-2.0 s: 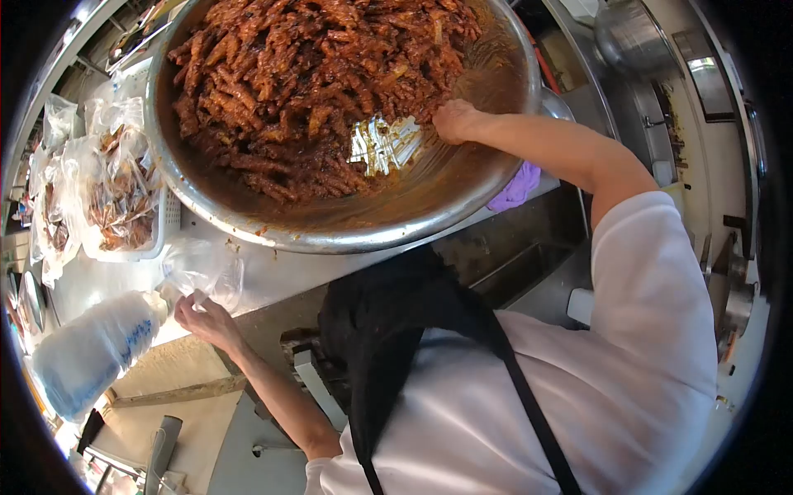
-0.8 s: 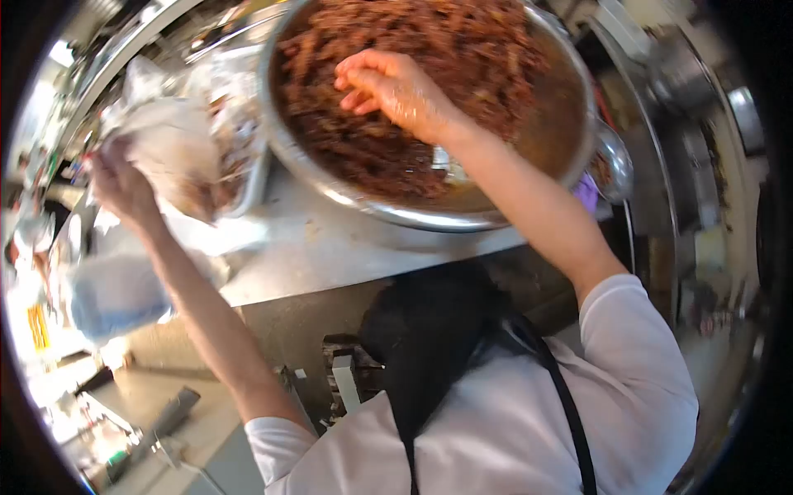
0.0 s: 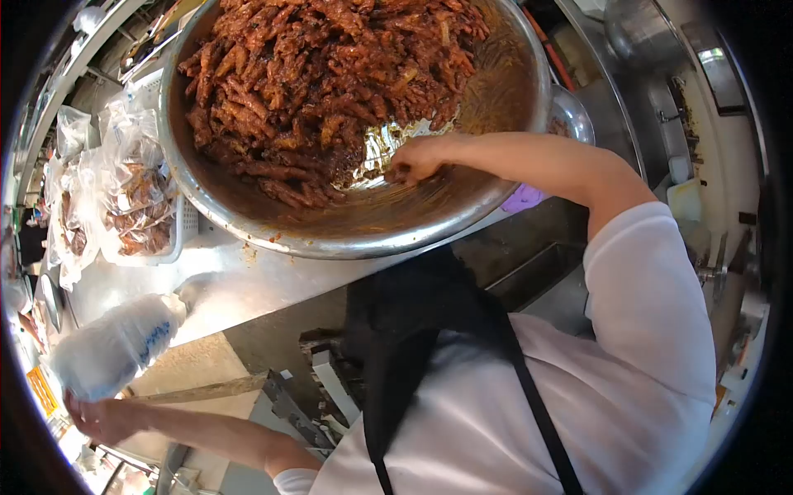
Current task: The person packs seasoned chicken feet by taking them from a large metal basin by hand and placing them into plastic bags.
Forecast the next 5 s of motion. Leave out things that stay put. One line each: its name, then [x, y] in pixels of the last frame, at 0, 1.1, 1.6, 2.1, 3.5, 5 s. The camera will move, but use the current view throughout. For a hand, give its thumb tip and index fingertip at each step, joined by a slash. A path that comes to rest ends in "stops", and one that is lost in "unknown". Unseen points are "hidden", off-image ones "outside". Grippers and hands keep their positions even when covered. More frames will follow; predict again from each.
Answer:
clear plastic bag: hidden [89, 445] [240, 301] [239, 268] [204, 292] [133, 180]
handful of seasoned chicken feet: hidden hidden [421, 163] [396, 184] [229, 273] [139, 183]
right hand: [401, 189]/[392, 179] [459, 101]/[446, 90] [455, 133]/[449, 130] [398, 198]/[394, 177] [182, 290]/[196, 295] [356, 141]/[339, 145]

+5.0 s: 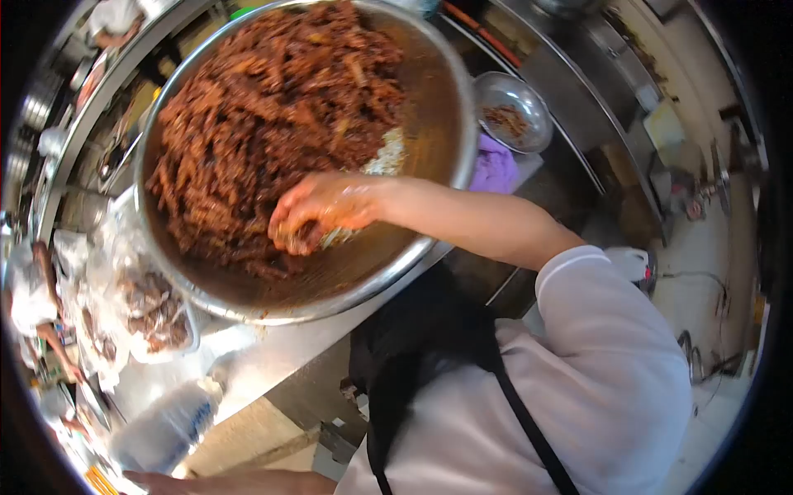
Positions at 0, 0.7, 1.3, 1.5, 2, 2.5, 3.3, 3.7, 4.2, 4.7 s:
clear plastic bag: hidden hidden [140, 489] [189, 442] [271, 366] [283, 353] [292, 364] [272, 376] [247, 359] [229, 355]
handful of seasoned chicken feet: hidden hidden hidden hidden hidden [370, 183] [394, 214] [397, 163] [318, 255] [235, 347]
right hand: [287, 226]/[279, 232] [363, 127]/[345, 121] [374, 157]/[377, 151] [386, 169]/[382, 163] [395, 132]/[390, 120] [384, 200]/[356, 195] [370, 232]/[363, 227] [398, 170]/[397, 160] [267, 309]/[273, 308] [225, 376]/[233, 371]

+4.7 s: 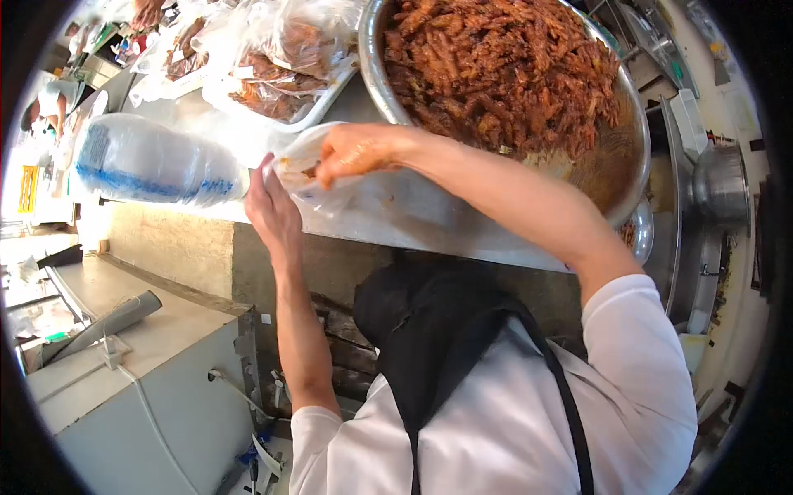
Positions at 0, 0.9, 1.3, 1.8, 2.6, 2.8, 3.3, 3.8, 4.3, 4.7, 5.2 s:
clear plastic bag: [316, 167] [237, 76] [288, 69] [288, 69] [288, 69] [288, 69] [288, 69] [288, 69] [288, 69] hidden hidden
clear plastic bag: hidden [278, 185] [317, 215] [340, 192] [324, 219] [328, 214] [329, 215] [335, 182] [295, 171] [272, 106] [313, 23]
clear plastic bag: hidden hidden hidden hidden hidden hidden hidden hidden hidden [315, 174] [331, 173]
handful of seasoned chicken feet: [316, 170] [236, 107] [275, 107] [275, 107] [275, 107] [275, 107] [275, 107] [275, 107] [275, 107] hidden hidden
handful of seasoned chicken feet: hidden hidden hidden hidden hidden [504, 182] [484, 186] [416, 168] [293, 175] [266, 133] [294, 45]
left hand: [272, 173]/[270, 156] [274, 224]/[261, 212] [322, 254]/[333, 240] [369, 212]/[371, 196] [326, 223]/[321, 212] [329, 221]/[323, 210] [324, 212]/[315, 202] [305, 185]/[298, 175] [244, 162]/[232, 152] [314, 203]/[306, 190] [331, 219]/[318, 187]
right hand: [323, 170]/[330, 175] outside/[245, 4] [455, 64]/[454, 70] [539, 158]/[529, 143] [531, 155]/[531, 153] [515, 188]/[512, 174] [471, 184]/[476, 179] [396, 140]/[385, 166] [306, 161]/[312, 166] [211, 15]/[207, 27] outside

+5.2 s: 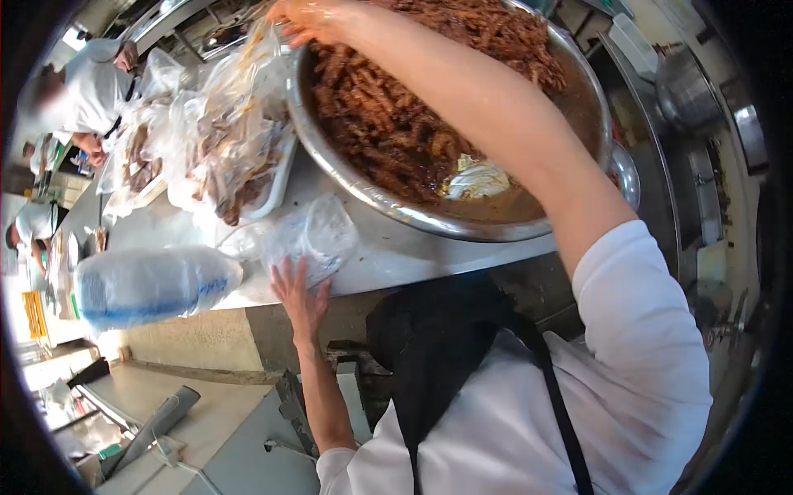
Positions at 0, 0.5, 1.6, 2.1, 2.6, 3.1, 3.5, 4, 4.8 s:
clear plastic bag: [242, 105] [229, 123] stops
clear plastic bag: [310, 241] [307, 240] [288, 264] [311, 271] [309, 273] [306, 278] [289, 274] [294, 271] [294, 237]
handful of seasoned chicken feet: hidden hidden hidden hidden [486, 123] [480, 184] [516, 166] [523, 165] [291, 258]
left hand: [324, 283]/[303, 258] [331, 243]/[312, 240] [292, 286]/[294, 285] [309, 273]/[313, 284] [306, 266]/[305, 276] [300, 267]/[301, 277] [291, 275]/[289, 279] [280, 278]/[278, 277] [265, 281]/[255, 265]
right hand: [267, 17]/[271, 25] [394, 100]/[391, 94] [499, 151]/[498, 142] [472, 135]/[468, 121] [494, 127]/[489, 109] [494, 195]/[484, 180] [515, 184]/[509, 172] [517, 173]/[509, 164] [274, 244]/[280, 257]

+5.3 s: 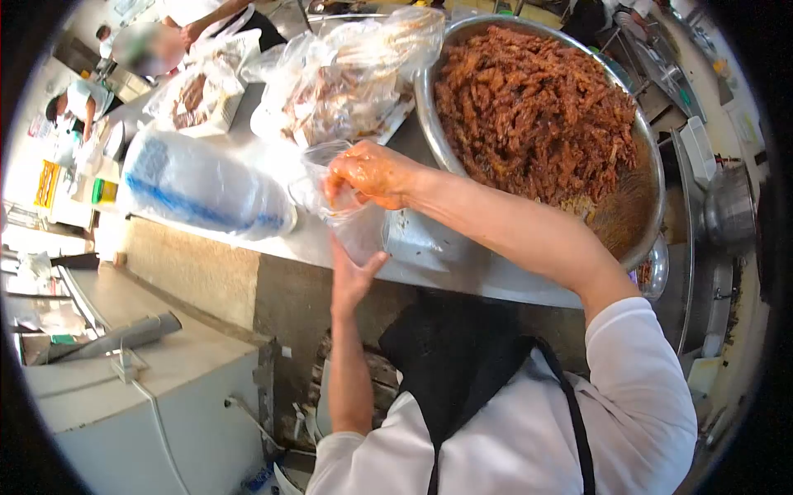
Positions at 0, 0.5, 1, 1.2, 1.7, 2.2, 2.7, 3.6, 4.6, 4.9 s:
clear plastic bag: [347, 198] [324, 36] [358, 59] [346, 80] stops
clear plastic bag: hidden [354, 201] [372, 222] [394, 205] [386, 221] [384, 226] [372, 236] [372, 245] [360, 251] [364, 233]
handful of seasoned chicken feet: [351, 204] [315, 68] hidden hidden hidden hidden hidden hidden hidden hidden
handful of seasoned chicken feet: hidden hidden hidden hidden hidden hidden hidden [534, 230] [578, 222] [531, 229]
left hand: [373, 250]/[328, 225] [346, 248]/[332, 222] [373, 256]/[359, 234] [400, 240]/[381, 222] [387, 238]/[381, 238] [389, 238]/[382, 241] [378, 240]/[367, 251] [375, 249]/[369, 260] [367, 245]/[359, 250] [362, 236]/[357, 232]
right hand: [330, 171]/[332, 190] outside [425, 20]/[422, 23] [505, 103]/[500, 100] [536, 215]/[533, 209] [496, 188]/[495, 182] [545, 205]/[554, 213] [541, 234]/[534, 228] [577, 234]/[580, 228] [514, 216]/[506, 203]

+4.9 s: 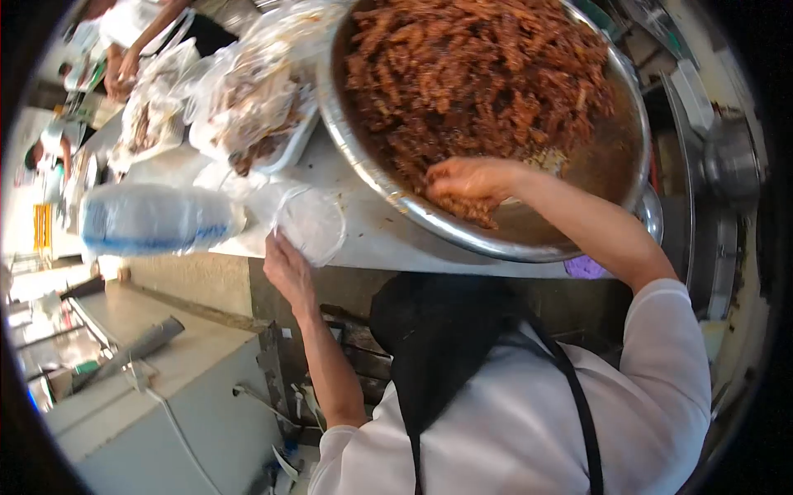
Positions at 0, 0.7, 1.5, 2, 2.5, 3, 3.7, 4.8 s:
clear plastic bag: [305, 223] [291, 221] [230, 135] [251, 81] [261, 72] stops
clear plastic bag: hidden hidden [291, 221] [273, 188] [335, 220] [331, 219] [311, 223] [330, 198]
handful of seasoned chicken feet: [465, 204] [274, 230] [212, 172] [218, 123] hidden hidden hidden hidden
handful of seasoned chicken feet: hidden hidden hidden hidden hidden [403, 157] [543, 163] [460, 196]
left hand: [281, 236]/[280, 231] [236, 231]/[242, 224] [283, 249]/[282, 241] [276, 247]/[269, 225] [347, 260]/[332, 231] [340, 241]/[332, 233] [295, 235]/[292, 249] [323, 207]/[314, 220]
right hand: [436, 193]/[435, 176] [285, 230]/[296, 227] [150, 68]/[146, 84] [265, 33]/[267, 35] [402, 80]/[399, 72] [416, 167]/[393, 149] [557, 164]/[545, 156] [459, 212]/[447, 200]

